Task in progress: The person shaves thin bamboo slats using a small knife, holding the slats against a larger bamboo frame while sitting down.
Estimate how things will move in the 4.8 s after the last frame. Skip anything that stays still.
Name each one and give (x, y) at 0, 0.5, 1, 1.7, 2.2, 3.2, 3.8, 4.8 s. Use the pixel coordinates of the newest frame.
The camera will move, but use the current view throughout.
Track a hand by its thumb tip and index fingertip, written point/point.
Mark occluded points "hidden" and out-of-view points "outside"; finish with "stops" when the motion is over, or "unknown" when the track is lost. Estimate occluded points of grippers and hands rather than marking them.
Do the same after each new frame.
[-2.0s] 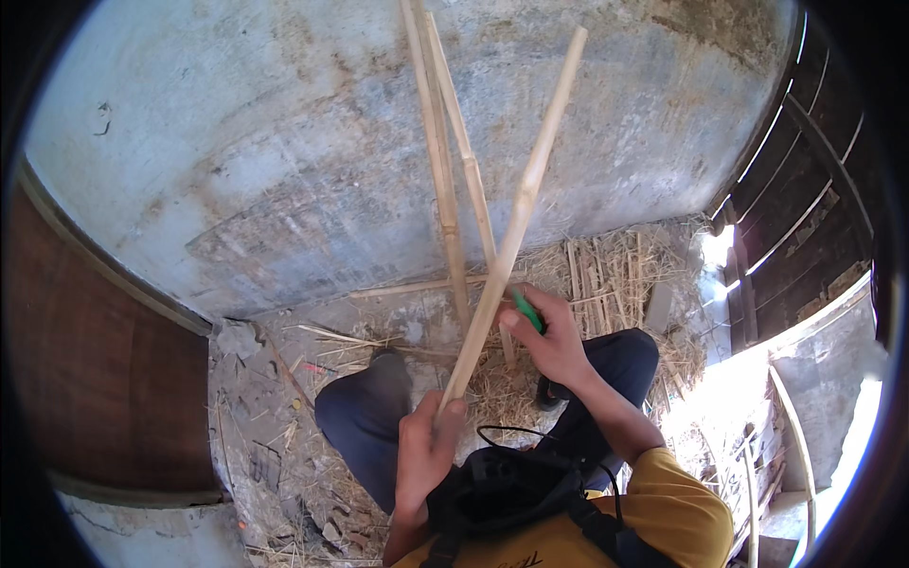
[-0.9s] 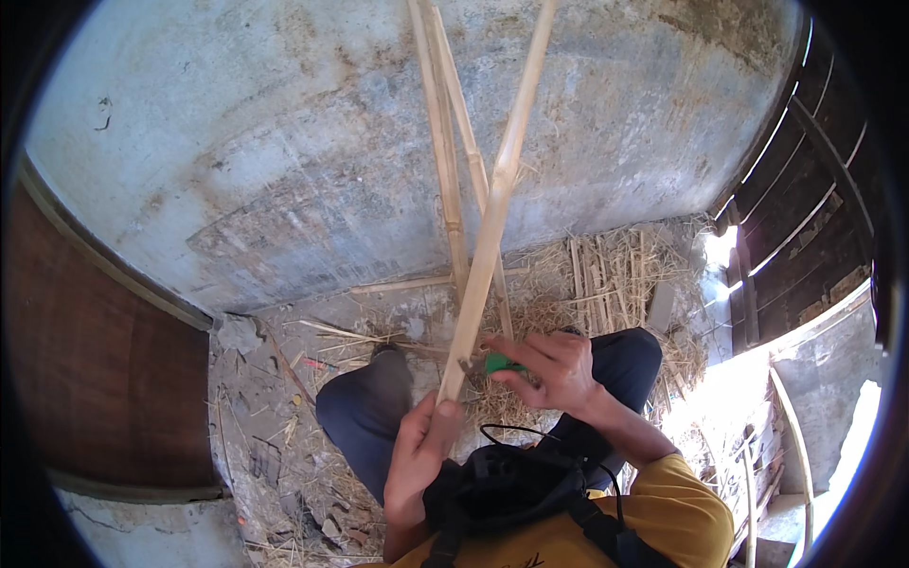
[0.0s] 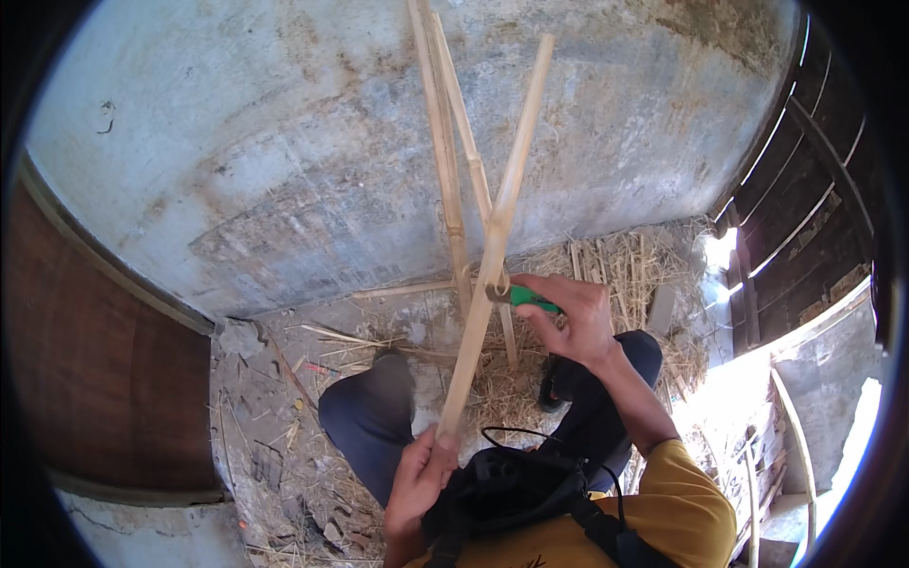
bamboo slat: (493, 258) (494, 277) (513, 245) (507, 237) (472, 236) (488, 241) (495, 266) (495, 237)
green utility knife: (523, 295) (534, 267) (534, 297) (513, 323) (533, 285) (497, 346) (567, 255) (501, 361)
left hand: (445, 434)/(455, 449) (446, 441)/(455, 459) (466, 404)/(466, 384) (465, 377)/(467, 389) (444, 390)/(448, 397) (448, 396)/(453, 429) (454, 421)/(458, 406) (448, 372)/(468, 399)
right hand: (515, 311)/(513, 280) (527, 276)/(530, 257) (525, 313)/(529, 284) (514, 331)/(514, 297) (528, 295)/(530, 279) (491, 358)/(493, 326) (561, 266)/(553, 257) (496, 376)/(499, 349)

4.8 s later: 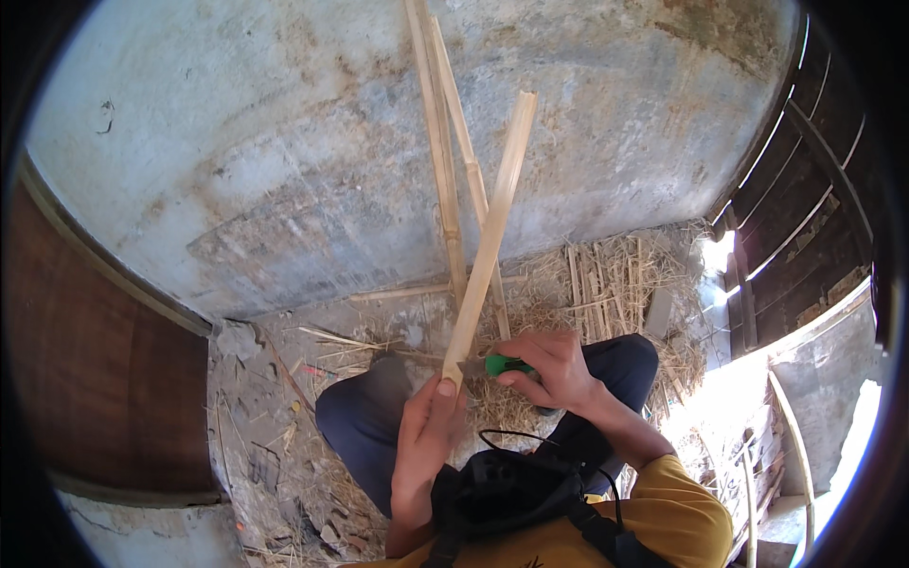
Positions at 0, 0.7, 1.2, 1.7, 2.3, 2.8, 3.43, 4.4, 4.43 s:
bamboo slat: (491, 241) (489, 239) (487, 276) (484, 286) (490, 264) (488, 264) (485, 277) (480, 268) (481, 267)
green utility knife: (497, 365) (489, 366) (520, 306) (525, 314) (489, 375) (486, 371) (507, 356) (482, 381) (482, 381)
left hand: (445, 376)/(465, 403) (439, 380)/(462, 395) (437, 404)/(452, 425) (443, 410)/(444, 421) (449, 397)/(448, 409) (446, 399)/(445, 415) (439, 408)/(445, 429) stops
right hand: (492, 380)/(495, 353) (489, 378)/(494, 347) (515, 318)/(520, 292) (513, 328)/(521, 303) (484, 387)/(490, 360) (483, 385)/(491, 357) (498, 366)/(505, 343) (480, 394)/(487, 364) (480, 394)/(487, 364)

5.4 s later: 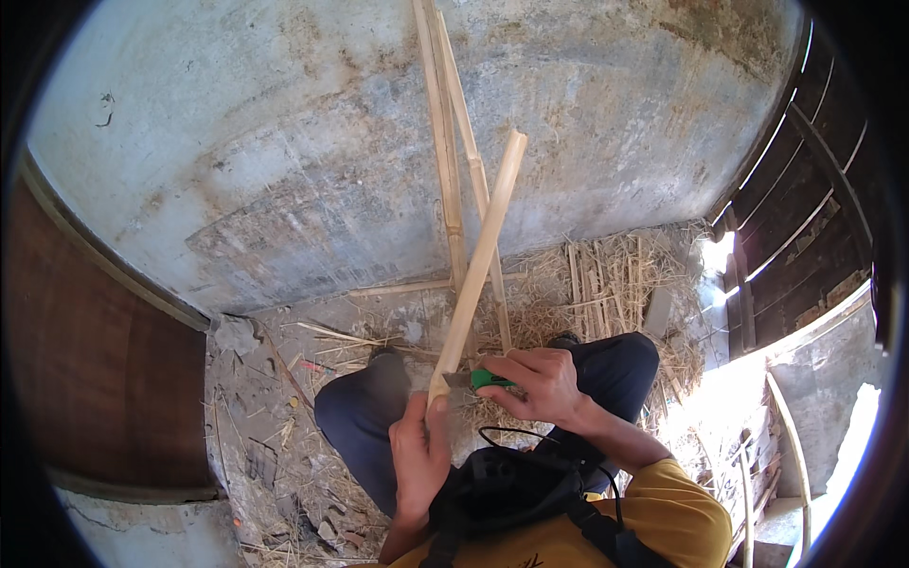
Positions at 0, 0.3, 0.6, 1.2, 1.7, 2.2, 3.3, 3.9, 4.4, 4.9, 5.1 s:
bamboo slat: (480, 264) (481, 264) (484, 267) (508, 317) (490, 284) (488, 278) (474, 272) (482, 299) (478, 304) (499, 308) (492, 285)
green utility knife: (483, 378) (486, 374) (493, 360) (580, 248) (497, 363) (490, 372) (485, 362) (547, 279) (541, 298) (536, 297) (524, 323)
left hand: (438, 398)/(444, 418) (442, 400)/(445, 410) (443, 403)/(446, 414) (453, 442)/(452, 447) (448, 416)/(450, 414) (454, 400)/(455, 406) (441, 399)/(443, 419) (448, 422)/(445, 430) (445, 418)/(448, 415) (464, 392)/(473, 396) (458, 386)/(472, 394)
right hand: (480, 390)/(487, 362) (482, 386)/(491, 359) (489, 373)/(498, 348) (573, 257)/(574, 249) (491, 378)/(495, 352) (486, 384)/(494, 359) (478, 380)/(489, 346) (533, 292)/(540, 277) (510, 303)/(504, 293) (501, 314)/(492, 309) (508, 334)/(505, 316)

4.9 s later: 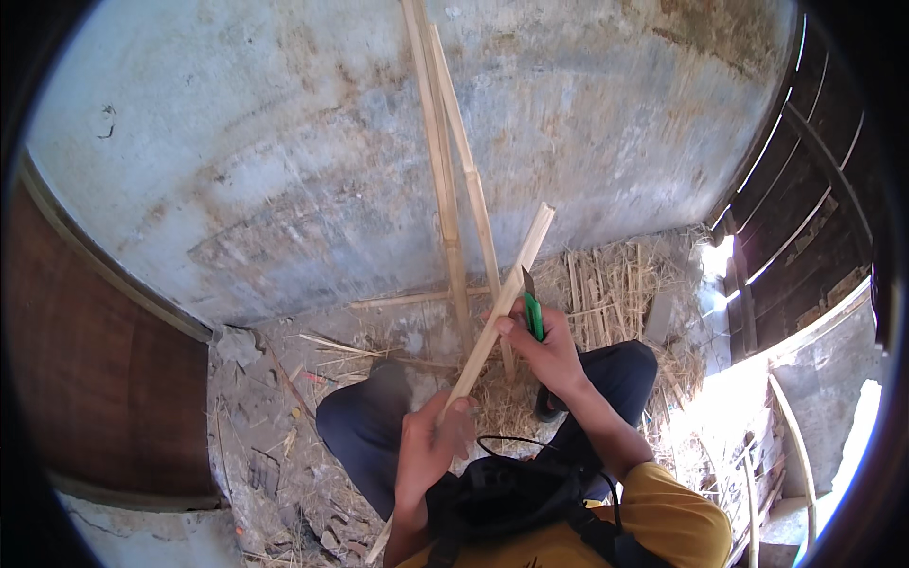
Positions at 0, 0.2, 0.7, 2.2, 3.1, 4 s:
bamboo slat: (496, 319) (489, 296) (484, 291) (486, 360) (475, 307) (473, 342)
green utility knife: (533, 308) (521, 334) (497, 360) (580, 228) (490, 379) (522, 308)
left hand: (462, 403)/(471, 406) (457, 397)/(470, 404) (451, 394)/(458, 422) (440, 449)/(443, 476) (441, 416)/(456, 431) (440, 434)/(442, 464)
right hand: (498, 325)/(489, 320) (505, 345)/(502, 327) (492, 371)/(497, 347) (568, 240)/(574, 231) (487, 391)/(491, 365) (517, 318)/(525, 294)

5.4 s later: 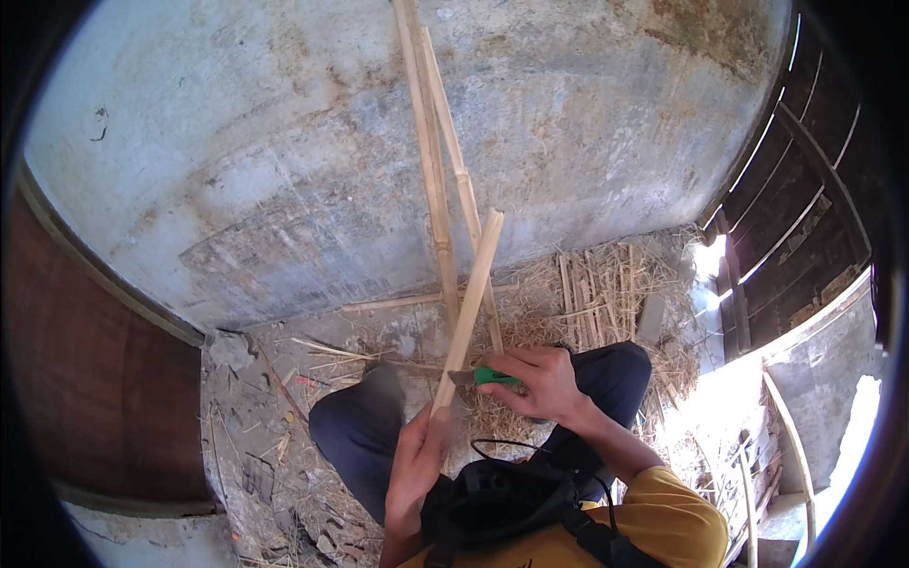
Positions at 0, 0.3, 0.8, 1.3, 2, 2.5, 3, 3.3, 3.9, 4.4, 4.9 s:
bamboo slat: (470, 310) (470, 310) (482, 347) (491, 338) (488, 345) (486, 345) (478, 342) (464, 342) (466, 341) (457, 330) (469, 330)
green utility knife: (486, 375) (488, 368) (543, 269) (537, 300) (573, 253) (565, 256) (566, 258) (550, 285) (522, 297) (540, 302) (503, 328)
left hand: (443, 406)/(451, 431) (442, 408)/(448, 435) (448, 438)/(450, 463) (452, 425)/(456, 447) (447, 432)/(457, 448) (445, 430)/(450, 450) (441, 430)/(446, 450) (432, 427)/(438, 449) (433, 416)/(433, 434) (427, 412)/(431, 434) (434, 415)/(441, 437)
right hand: (482, 385)/(488, 362) (483, 382)/(490, 355) (536, 278)/(542, 259) (519, 301)/(509, 293) (538, 260)/(537, 263) (541, 261)/(534, 262) (542, 268)/(543, 256) (548, 297)/(555, 271) (532, 307)/(522, 306) (549, 313)/(542, 299) (501, 341)/(498, 321)

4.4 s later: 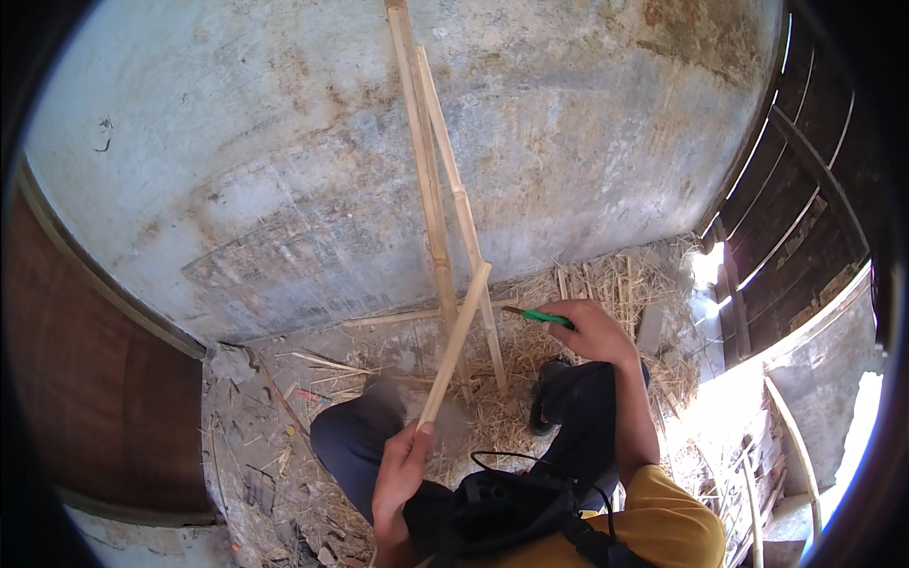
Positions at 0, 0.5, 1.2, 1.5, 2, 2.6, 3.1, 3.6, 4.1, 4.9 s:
bamboo slat: (456, 344) (467, 344) (462, 318) (464, 318) (467, 328) (468, 351) (461, 347) (464, 341) (462, 347) (450, 360)
green utility knife: (537, 315) (500, 342) (470, 402) (473, 396) (481, 380) (506, 334) (506, 345) (485, 374) (489, 356) (527, 314)
left hand: (427, 424)/(431, 445) (434, 427)/(440, 448) (431, 429)/(449, 435) (432, 424)/(449, 435) (432, 428)/(448, 441) (435, 450)/(447, 461) (429, 442)/(442, 456) (431, 438)/(444, 450) (428, 448)/(441, 456) (422, 453)/(434, 460)
right hand: (546, 326)/(539, 313) (499, 354)/(495, 335) (476, 414)/(471, 384) (476, 408)/(474, 379) (482, 391)/(483, 366) (513, 335)/(518, 313) (501, 352)/(503, 334) (482, 388)/(486, 366) (491, 366)/(492, 344) (518, 320)/(522, 306)

